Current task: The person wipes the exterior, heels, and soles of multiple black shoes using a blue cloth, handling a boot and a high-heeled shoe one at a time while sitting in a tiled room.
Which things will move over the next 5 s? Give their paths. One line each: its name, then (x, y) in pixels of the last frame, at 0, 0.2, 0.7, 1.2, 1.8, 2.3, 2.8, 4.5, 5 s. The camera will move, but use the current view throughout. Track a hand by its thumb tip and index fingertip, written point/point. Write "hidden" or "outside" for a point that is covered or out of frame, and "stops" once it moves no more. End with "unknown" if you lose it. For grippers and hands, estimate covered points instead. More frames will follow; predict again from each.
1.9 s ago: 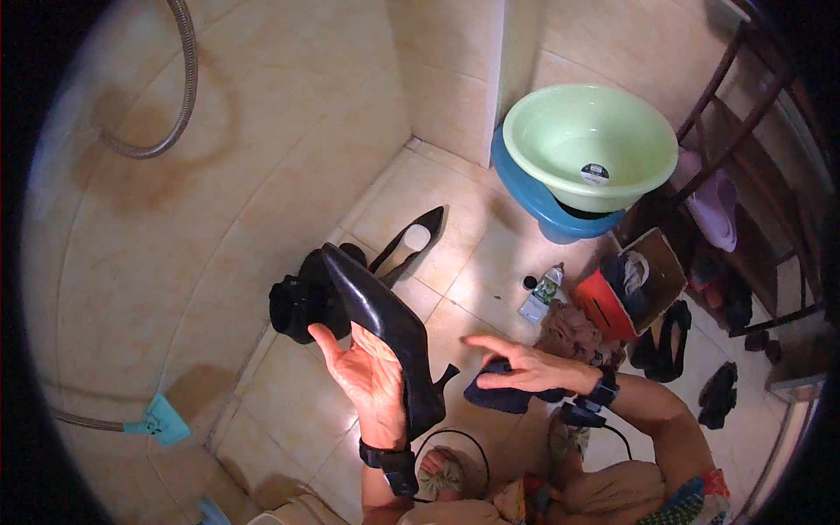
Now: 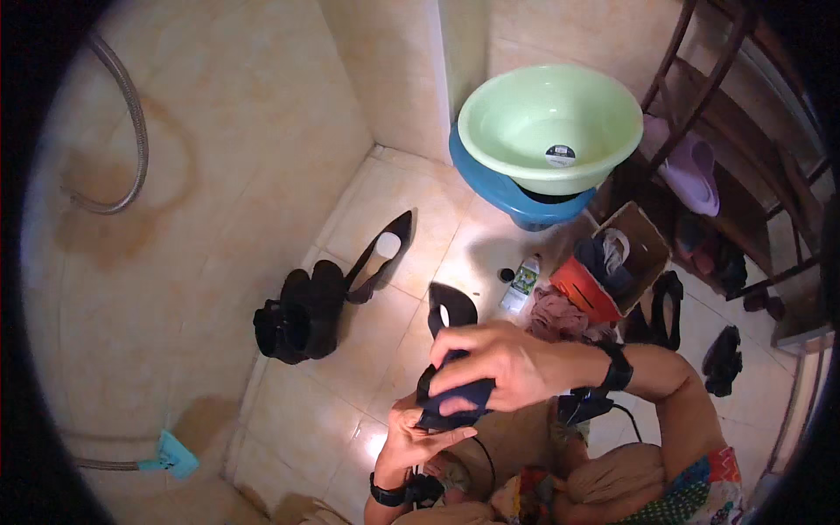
black pointed stiletto shoe: (450, 344) (452, 372) (439, 347) (430, 336) (441, 330) (424, 309) (421, 313) (405, 324) (408, 324)
dark blue cloth: (455, 392) (464, 336) (447, 358) (428, 359) (474, 291) (427, 308) (437, 344) (442, 341) (438, 353)
left hand: (477, 424)/(457, 418) (471, 425)/(453, 413) (472, 386)/(457, 381) (459, 373)/(445, 369) (401, 312)/(437, 301) (393, 318)/(419, 303) (382, 317)/(404, 303) (347, 341)/(364, 321) (332, 347)/(347, 321)
right hand: (446, 365)/(437, 351) (452, 358)/(451, 346) (439, 353)/(440, 342) (426, 364)/(424, 354) (463, 292)/(461, 270) (440, 334)/(412, 306) (447, 360)/(422, 339) (426, 342)/(418, 321) (437, 357)/(420, 336)

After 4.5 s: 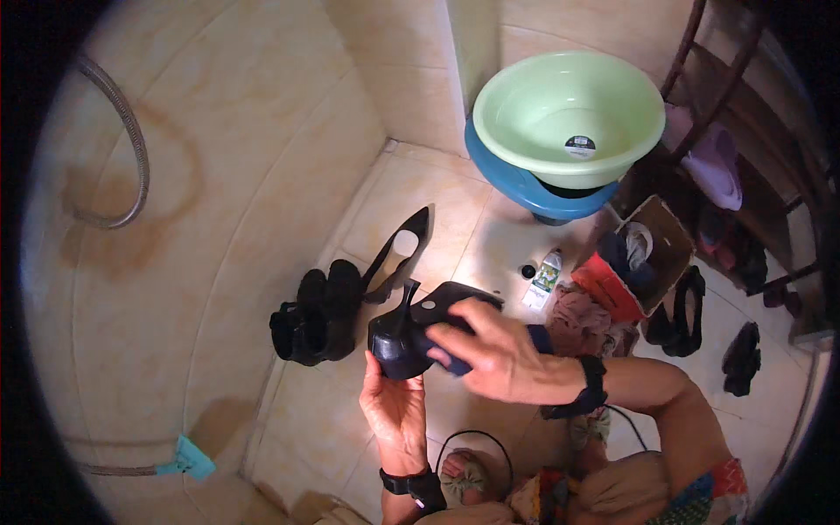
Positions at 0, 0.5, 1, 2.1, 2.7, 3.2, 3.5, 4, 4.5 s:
black pointed stiletto shoe: (420, 331) (423, 331) (411, 341) (446, 353) (443, 345) (444, 374) (436, 380) (431, 388) (425, 395)
dark blue cloth: (457, 350) (453, 361) (490, 319) (514, 347) (525, 340) (485, 316) (457, 322) (443, 383) (457, 324)
left hand: (361, 350)/(378, 329) (346, 356)/(361, 329) (340, 362)/(356, 337) (460, 399)/(456, 388) (446, 325)/(450, 318) (476, 356)/(477, 332) (451, 357)/(446, 334) (455, 365)/(448, 347) (481, 365)/(472, 342)
right hand: (441, 351)/(432, 331) (452, 364)/(435, 345) (476, 330)/(476, 310) (511, 343)/(506, 329) (514, 333)/(512, 320) (489, 340)/(462, 330) (469, 360)/(444, 348) (457, 405)/(428, 397) (472, 353)/(449, 336)

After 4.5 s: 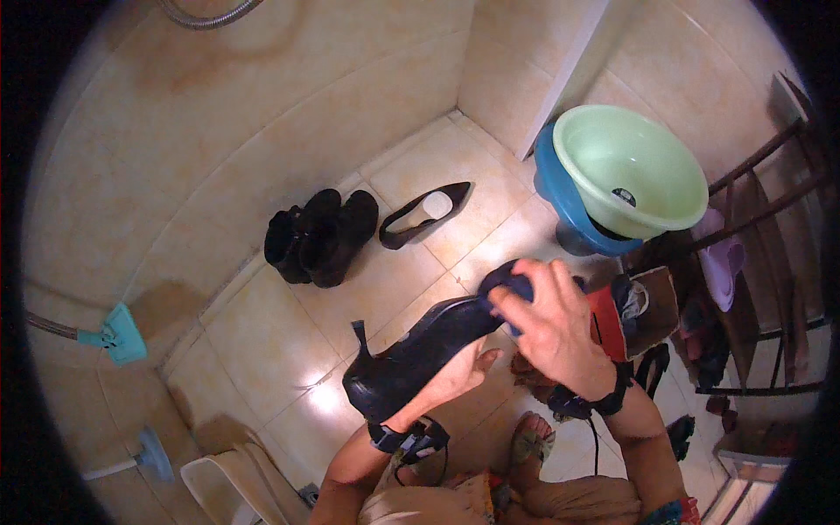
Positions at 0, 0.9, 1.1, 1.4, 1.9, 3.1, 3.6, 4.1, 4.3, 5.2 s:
black pointed stiletto shoe: (423, 352) (435, 315) (439, 308) (468, 302) (458, 302) (483, 322) (488, 335) (477, 241) (478, 229) (462, 198)
black pointed stiletto shoe: (424, 215) (424, 215) (424, 215) (424, 215) (424, 215) (424, 215) (424, 215) (424, 215) (433, 209) (405, 192)
dark blue cloth: (507, 290) (478, 315) (514, 270) (514, 277) (473, 340) (482, 363) (509, 304) (550, 309) (548, 331) (538, 358)
left hand: (490, 342)/(493, 317) (476, 353)/(468, 329) (464, 357)/(449, 322) (451, 349)/(431, 321) (445, 340)/(436, 312) (452, 390)/(445, 364) (454, 388)/(447, 367) (437, 301)/(453, 276) (431, 278)/(439, 256) (432, 229)/(412, 221)
right hand: (507, 324)/(495, 298) (486, 327)/(479, 300) (505, 301)/(503, 270) (500, 303)/(494, 276) (486, 355)/(471, 333) (480, 365)/(472, 347) (503, 316)/(506, 300) (577, 273)/(544, 276) (566, 295)/(538, 300) (550, 319)/(522, 337)

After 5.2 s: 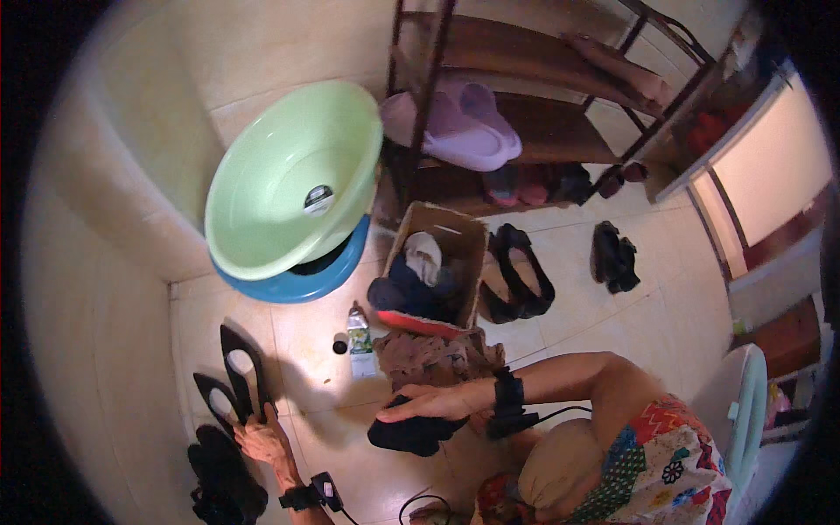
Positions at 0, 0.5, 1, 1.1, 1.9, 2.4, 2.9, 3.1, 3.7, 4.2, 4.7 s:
black pointed stiletto shoe: (245, 374) (251, 372) (248, 375) (251, 374) (217, 365) stops
black pointed stiletto shoe: (223, 408) (220, 402) (220, 406) (223, 402) (206, 406) stops
black block-heel shoe: (524, 269) (524, 269) (524, 268) (535, 268) (345, 436) (346, 455) (350, 445) (338, 448) (303, 462) (311, 467) (299, 479)
dark blue cloth: (415, 428) (572, 338) (547, 314) (556, 308) (418, 467) (403, 448) (415, 426) (417, 425) (398, 424) (389, 431) (389, 431)
white and green shoe polish tube: (360, 341) (360, 341) (360, 341) (360, 341) (360, 341) (360, 341) (360, 341) (360, 341) (360, 341) (373, 328) (355, 327)
left hand: (265, 405)/(252, 414) (274, 416)/(249, 398) (270, 425)/(245, 405) (273, 423)/(251, 409) (277, 476)/(275, 477) (340, 465)/(342, 452) (307, 457)/(307, 430) (303, 460)/(300, 439) (274, 485)/(279, 452) (276, 484)/(285, 461) (270, 497)/(275, 465)
right hand: (381, 405)/(389, 422) (534, 337)/(543, 303) (532, 304)/(538, 298) (546, 299)/(549, 296) (415, 461)/(412, 438) (385, 424)/(394, 428) (402, 394)/(401, 405) (402, 394)/(403, 406) (384, 401)/(386, 406) (366, 320)/(383, 293) (341, 295)/(341, 303)

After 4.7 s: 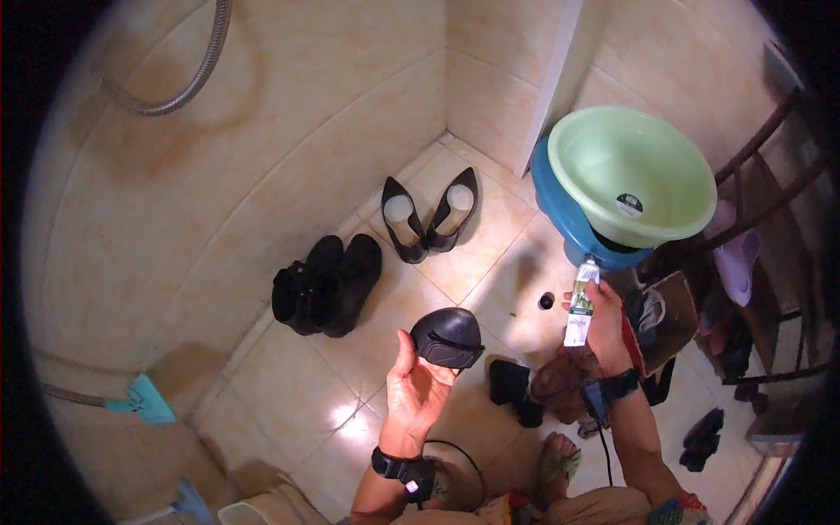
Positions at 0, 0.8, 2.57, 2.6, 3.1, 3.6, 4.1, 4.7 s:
black block-heel shoe: (444, 345) (432, 356) (412, 354) (413, 355) (412, 355) (399, 355) (415, 349) (415, 412)
dark blue cloth: (513, 388) (513, 388) (513, 388) (513, 388) (494, 378) (489, 350) (519, 347) (557, 495)
white and green shoe polish tube: (581, 303) (512, 344) (569, 314) stops
left hand: (393, 328)/(440, 316) (399, 343)/(443, 327) (367, 337)/(395, 323) (367, 336)/(395, 323) (369, 337)/(403, 325) (353, 344)/(385, 333) (366, 334)/(399, 319) (350, 389)/(394, 378)
right hand: (592, 275)/(581, 279) (531, 351)/(527, 328) (521, 360)/(535, 334) (518, 366)/(533, 339) (519, 367)/(517, 351) (494, 367)/(487, 329) (543, 335)/(513, 310) (579, 425)/(572, 375)

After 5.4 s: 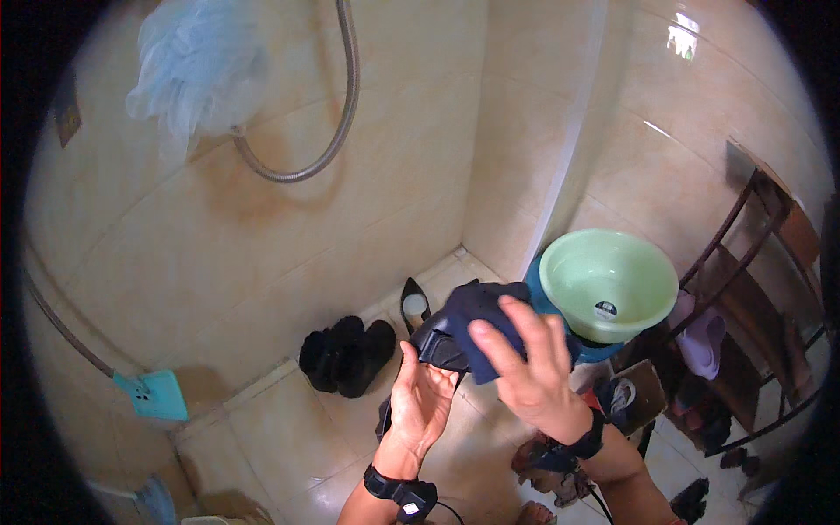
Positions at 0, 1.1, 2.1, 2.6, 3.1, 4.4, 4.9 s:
black block-heel shoe: (430, 352) (444, 359) (429, 380) (424, 396) (426, 397) (440, 400) (434, 410)
dark blue cloth: (488, 323) (491, 326) (502, 334) (514, 334) (474, 368) (442, 406) (505, 339)
left hand: (394, 341)/(442, 332) (403, 340)/(443, 324) (470, 400)/(467, 387) (457, 396)/(462, 372) (452, 390)/(455, 362) (435, 390)/(459, 375) (424, 386)/(458, 376)
right hand: (503, 348)/(477, 320) (509, 355)/(488, 327) (526, 360)/(500, 329) (520, 369)/(500, 341) (496, 399)/(469, 377) (462, 438)/(456, 425) (507, 380)/(495, 354)

